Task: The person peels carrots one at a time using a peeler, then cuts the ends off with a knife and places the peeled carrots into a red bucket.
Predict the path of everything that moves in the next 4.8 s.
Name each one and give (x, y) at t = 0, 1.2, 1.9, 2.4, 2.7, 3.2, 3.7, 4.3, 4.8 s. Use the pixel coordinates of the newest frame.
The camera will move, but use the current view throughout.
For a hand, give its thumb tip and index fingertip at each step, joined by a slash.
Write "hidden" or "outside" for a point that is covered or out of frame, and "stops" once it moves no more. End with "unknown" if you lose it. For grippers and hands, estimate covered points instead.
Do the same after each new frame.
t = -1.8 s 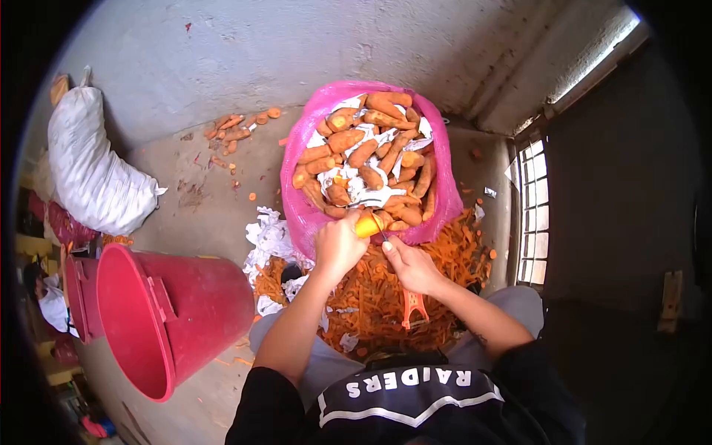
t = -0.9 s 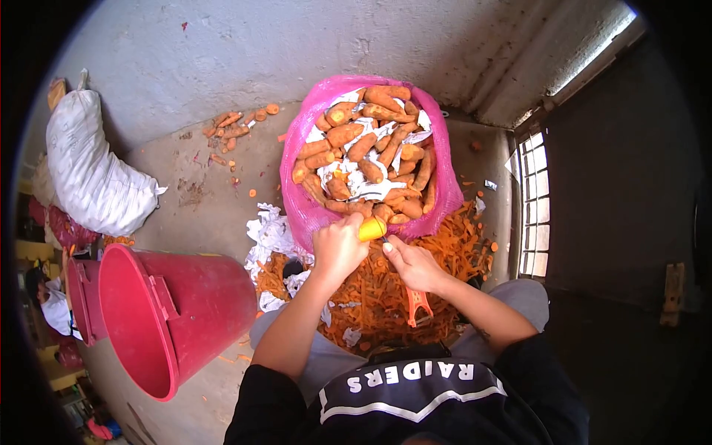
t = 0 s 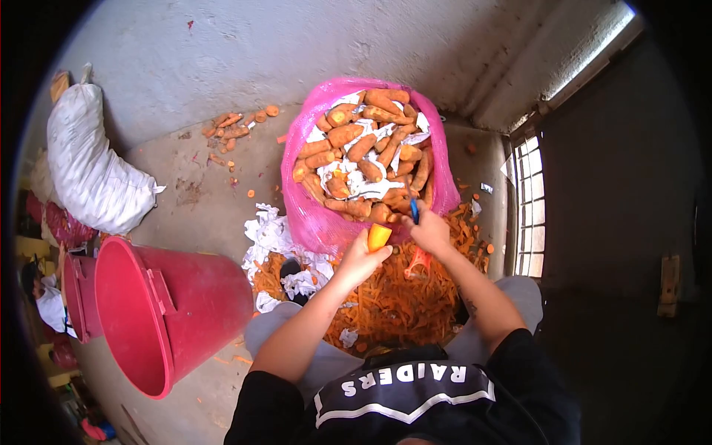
short peeled carrot: (378, 237) (150, 295) hidden hidden hidden hidden hidden hidden hidden
large tapered carrot: (383, 102) (383, 102) (383, 102) (379, 99) (385, 107) (375, 139) (359, 162) (369, 224) (378, 222)
blue-handled knife: (413, 205) (327, 268) (383, 214) (423, 201) (434, 197) (431, 195) (420, 197) (408, 236) (413, 234)
orange Y-shaped peeler: (419, 261) (363, 329) (404, 285) (446, 261) (452, 253) (450, 255) (442, 261) (438, 311) (442, 309)
left hand: (392, 248)/(382, 241) (161, 292)/(145, 287) (294, 196)/(293, 187) (378, 111)/(382, 94) (389, 101)/(379, 91) (398, 135)/(378, 127) (373, 167)/(350, 163) (371, 240)/(361, 215) (383, 237)/(377, 212)
right hand: (404, 219)/(416, 211) (315, 295)/(323, 281) (363, 234)/(379, 229) (416, 205)/(416, 208) (427, 197)/(427, 203) (426, 196)/(427, 204) (424, 200)/(422, 200) (418, 252)/(416, 255) (424, 249)/(424, 253)

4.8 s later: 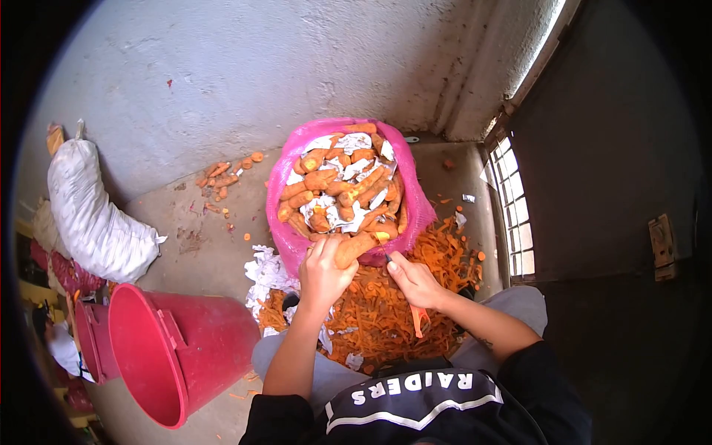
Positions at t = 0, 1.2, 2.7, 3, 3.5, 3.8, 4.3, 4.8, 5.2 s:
large tapered carrot: (353, 248) (341, 253) (408, 302) (414, 331) (414, 350) (410, 352) (399, 354) (394, 330) (396, 335)
blue-handled knife: (386, 254) (388, 220) (430, 277) stops
orange Y-shaped peeler: (418, 317) (406, 276) (450, 292) (433, 350) (427, 375) (417, 360) (402, 294) (411, 348) (404, 345)
left hand: (353, 260)/(343, 238) (337, 234)/(347, 240) (392, 280)/(413, 281) (397, 310)/(421, 308) (395, 325)/(417, 321) (392, 328)/(412, 322) (383, 334)/(403, 331) (376, 308)/(398, 306) (379, 312)/(400, 312)
right hand: (390, 265)/(394, 269) (389, 223)/(395, 236) (483, 238)/(465, 253) (454, 297)/(446, 298) (434, 328)/(437, 329) (416, 317)/(417, 316) (411, 243)/(416, 258) (413, 298)/(410, 303) (399, 295)/(407, 301)

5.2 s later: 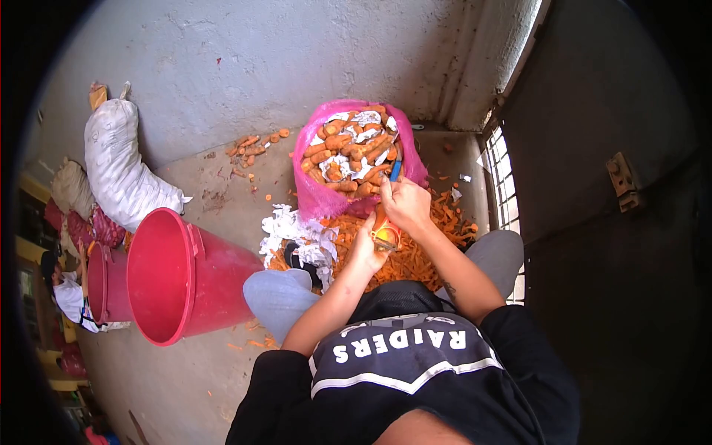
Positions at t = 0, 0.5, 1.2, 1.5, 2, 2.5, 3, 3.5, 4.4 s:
large tapered carrot: (383, 227) (387, 230) (386, 220) (393, 238) (385, 223) (384, 226) (383, 236) (380, 218) (381, 222)
orange Y-shaped peeler: (387, 230) (410, 176) (393, 225) (407, 183) (396, 228) (391, 231) (398, 182) (389, 223) (401, 173)
left hand: (371, 211)/(387, 212) (378, 211)/(399, 217) (373, 207)/(390, 208) (383, 220)/(400, 228) (373, 209)/(389, 209) (371, 213)/(387, 211) (374, 215)/(391, 224) (369, 203)/(386, 201) (372, 202)/(394, 207)
right hand: (383, 182)/(391, 197) (423, 134)/(423, 150) (395, 177)/(398, 191) (421, 141)/(422, 154) (399, 177)/(400, 194) (393, 180)/(393, 197) (410, 136)/(412, 155) (397, 171)/(398, 189) (422, 133)/(418, 150)

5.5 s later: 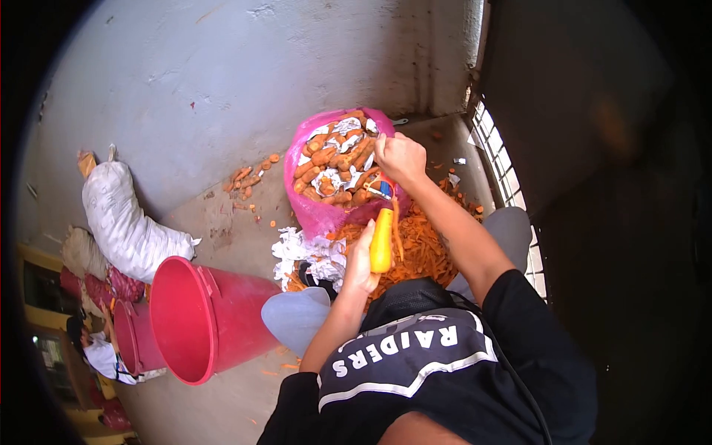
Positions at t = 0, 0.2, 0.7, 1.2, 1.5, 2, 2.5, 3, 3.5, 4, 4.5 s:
large tapered carrot: (382, 241) (379, 230) (375, 230) (387, 245) (371, 235) (380, 235) (362, 235) (370, 241) stops
orange Y-shaped peeler: (383, 184) (389, 178) (383, 236) (391, 191) (391, 200) (388, 248) (369, 238) (386, 200) (378, 241) (392, 174) (380, 244)
left hand: (369, 221)/(389, 224) (365, 211)/(391, 212) (362, 217)/(377, 211) (373, 226)/(392, 226) (359, 220)/(380, 217) (364, 221)/(380, 214) (347, 219)/(362, 213) (356, 225)/(378, 224) (354, 226)/(371, 221) (359, 229)/(380, 223) (357, 226)/(372, 219)
right hand: (383, 135)/(390, 151) (400, 129)/(401, 147) (377, 183)/(382, 198) (389, 141)/(397, 156) (396, 146)/(396, 168) (383, 191)/(384, 204) (360, 181)/(368, 198) (390, 148)/(394, 167) (364, 187)/(375, 203) (407, 125)/(409, 146) (369, 192)/(376, 209)

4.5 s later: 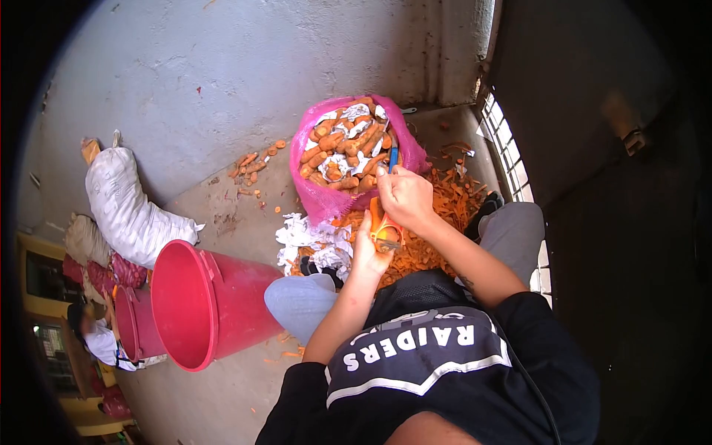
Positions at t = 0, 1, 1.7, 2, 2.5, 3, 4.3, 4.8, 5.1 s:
large tapered carrot: (379, 225) (381, 225) (380, 221) (392, 232) (384, 223) (399, 241) (392, 231) (391, 224) (388, 230)
orange Y-shaped peeler: (388, 228) (397, 174) (387, 224) (404, 165) (392, 227) (402, 180) (414, 187) (397, 230) (393, 190)
left hand: (364, 210)/(380, 203) (371, 209)/(390, 207) (368, 205)/(383, 203) (379, 215)/(402, 215) (371, 208)/(387, 202) (385, 221)/(406, 223) (378, 214)/(401, 212) (377, 211)/(394, 209) (375, 212)/(391, 214)
right hand: (379, 173)/(385, 191) (410, 125)/(411, 147) (381, 169)/(387, 188) (417, 118)/(419, 137) (388, 172)/(392, 190) (406, 131)/(414, 146) (419, 132)/(423, 156) (391, 172)/(397, 190) (398, 138)/(404, 158)

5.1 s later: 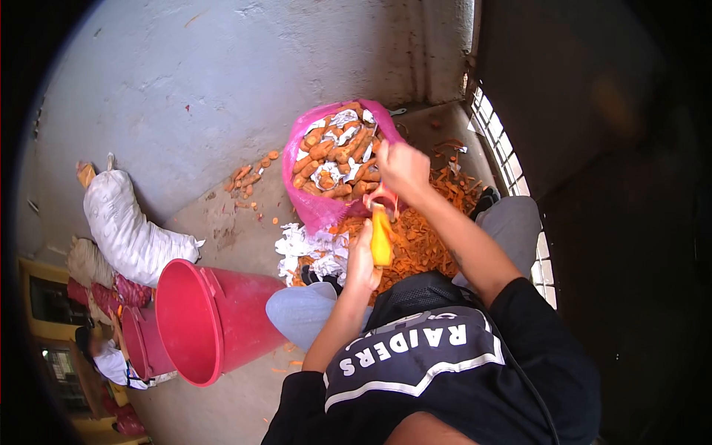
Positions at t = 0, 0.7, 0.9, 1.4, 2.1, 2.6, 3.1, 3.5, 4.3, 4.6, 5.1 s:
orange Y-shaped peeler: (383, 197) (389, 236) (391, 197) (394, 224) (405, 165) (390, 236) (400, 178) (388, 236) (390, 237) (391, 232) (402, 192)
left hand: (366, 221)/(382, 221) (366, 216)/(383, 214) (372, 223)/(392, 222) (366, 217)/(384, 214) (377, 224)/(399, 223) (368, 216)/(385, 212) (370, 218)/(390, 218) (368, 216)/(384, 213) (364, 213)/(383, 213) (370, 214)/(386, 214) (371, 219)/(392, 217)
right hand: (383, 144)/(391, 164) (382, 179)/(387, 197) (396, 142)/(404, 162) (391, 168)/(399, 188) (419, 120)/(420, 142) (383, 178)/(390, 197) (403, 124)/(411, 146) (381, 177)/(389, 196) (385, 181)/(392, 199) (386, 174)/(393, 193) (411, 135)/(414, 158)

